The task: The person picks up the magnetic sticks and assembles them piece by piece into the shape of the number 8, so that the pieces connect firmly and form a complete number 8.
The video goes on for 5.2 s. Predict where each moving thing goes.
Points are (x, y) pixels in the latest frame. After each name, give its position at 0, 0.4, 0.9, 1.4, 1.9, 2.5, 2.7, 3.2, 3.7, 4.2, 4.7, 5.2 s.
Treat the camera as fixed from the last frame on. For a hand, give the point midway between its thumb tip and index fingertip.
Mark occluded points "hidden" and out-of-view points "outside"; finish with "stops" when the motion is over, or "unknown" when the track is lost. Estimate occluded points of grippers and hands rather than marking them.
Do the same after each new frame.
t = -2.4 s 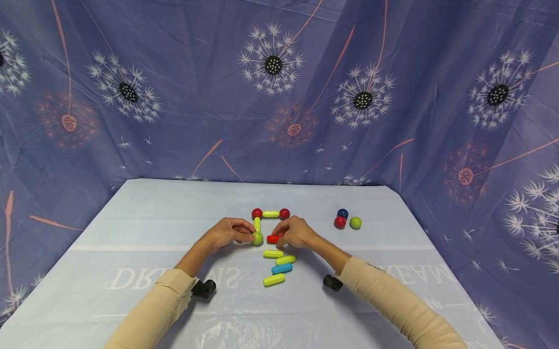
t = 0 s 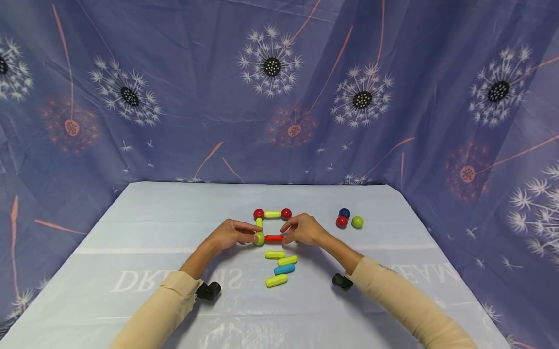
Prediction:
red magnetic ball: (341, 222) (341, 222) (341, 222) (341, 222) (341, 222) (345, 225) (344, 225) (341, 226) (339, 227) (323, 228) (306, 232) (294, 236)
right hand: (282, 240) (299, 227) (320, 214) (333, 212) (343, 218) (344, 223) (344, 226) (341, 227) (339, 227) (322, 229) (304, 234) (290, 239)

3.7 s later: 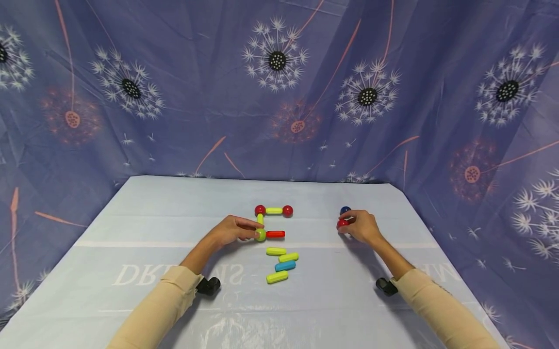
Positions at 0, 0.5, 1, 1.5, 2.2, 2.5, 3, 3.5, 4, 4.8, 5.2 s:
red magnetic ball: (342, 225) (326, 226) (309, 229) (296, 234) (292, 234) (292, 235) hidden hidden hidden hidden (291, 235)
yellow-green magnetic stick: (276, 252) (276, 252) (276, 252) (276, 252) (276, 252) (276, 252) (276, 252) (274, 250) (275, 252) (283, 225) (291, 216)
right hand: (341, 225) (324, 226) (306, 231) (292, 236) (287, 237) (287, 235) (274, 245) (270, 254) (270, 255) (279, 227) (287, 217)

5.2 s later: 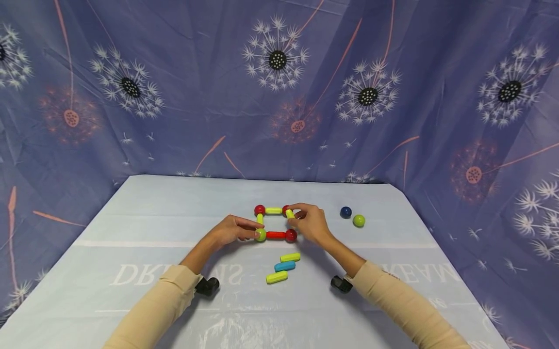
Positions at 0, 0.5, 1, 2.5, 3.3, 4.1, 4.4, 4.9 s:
right hand: (287, 217) (289, 217) (289, 217) (289, 217) (293, 216) (287, 252) (289, 255) (289, 260)

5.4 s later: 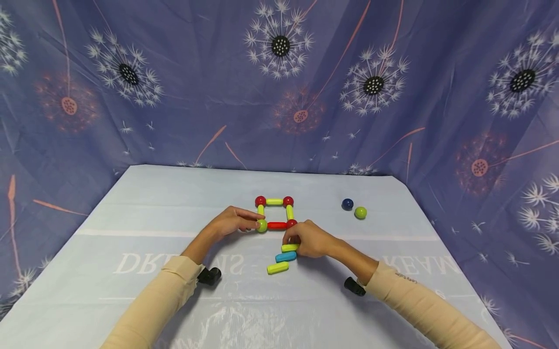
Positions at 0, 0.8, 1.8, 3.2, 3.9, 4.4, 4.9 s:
yellow-green magnetic stick: (290, 247) (278, 238) (267, 242) (264, 237) stops
right hand: (290, 251) (275, 241) (264, 246) stops

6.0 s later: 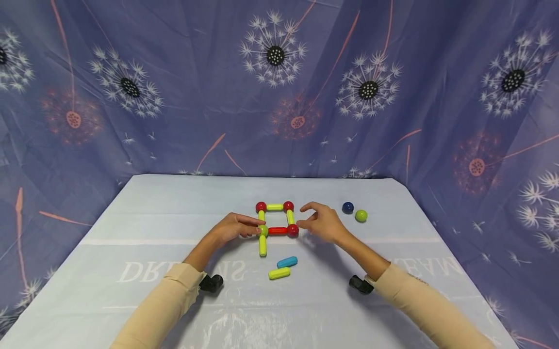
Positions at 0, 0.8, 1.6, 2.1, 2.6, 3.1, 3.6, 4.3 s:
lime green magnetic ball: (361, 216) (361, 216) (361, 216) (361, 216) (360, 217) (359, 217) (343, 219) (320, 222)
right hand: (298, 219) (352, 206) (360, 210) (360, 214) (360, 216) (359, 216) (343, 219) (318, 221)

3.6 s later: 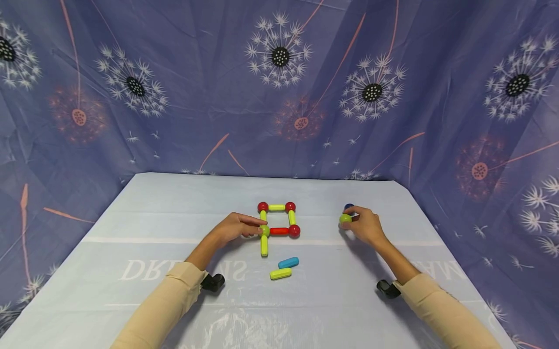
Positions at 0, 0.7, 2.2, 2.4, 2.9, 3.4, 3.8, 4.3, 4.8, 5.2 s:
lime green magnetic ball: (345, 220) (323, 223) (273, 248) (270, 252) (264, 259) stops
right hand: (345, 220) (321, 222) (269, 251) (265, 256) (260, 264) (259, 263) (259, 263) (262, 260) (280, 261) (288, 264)

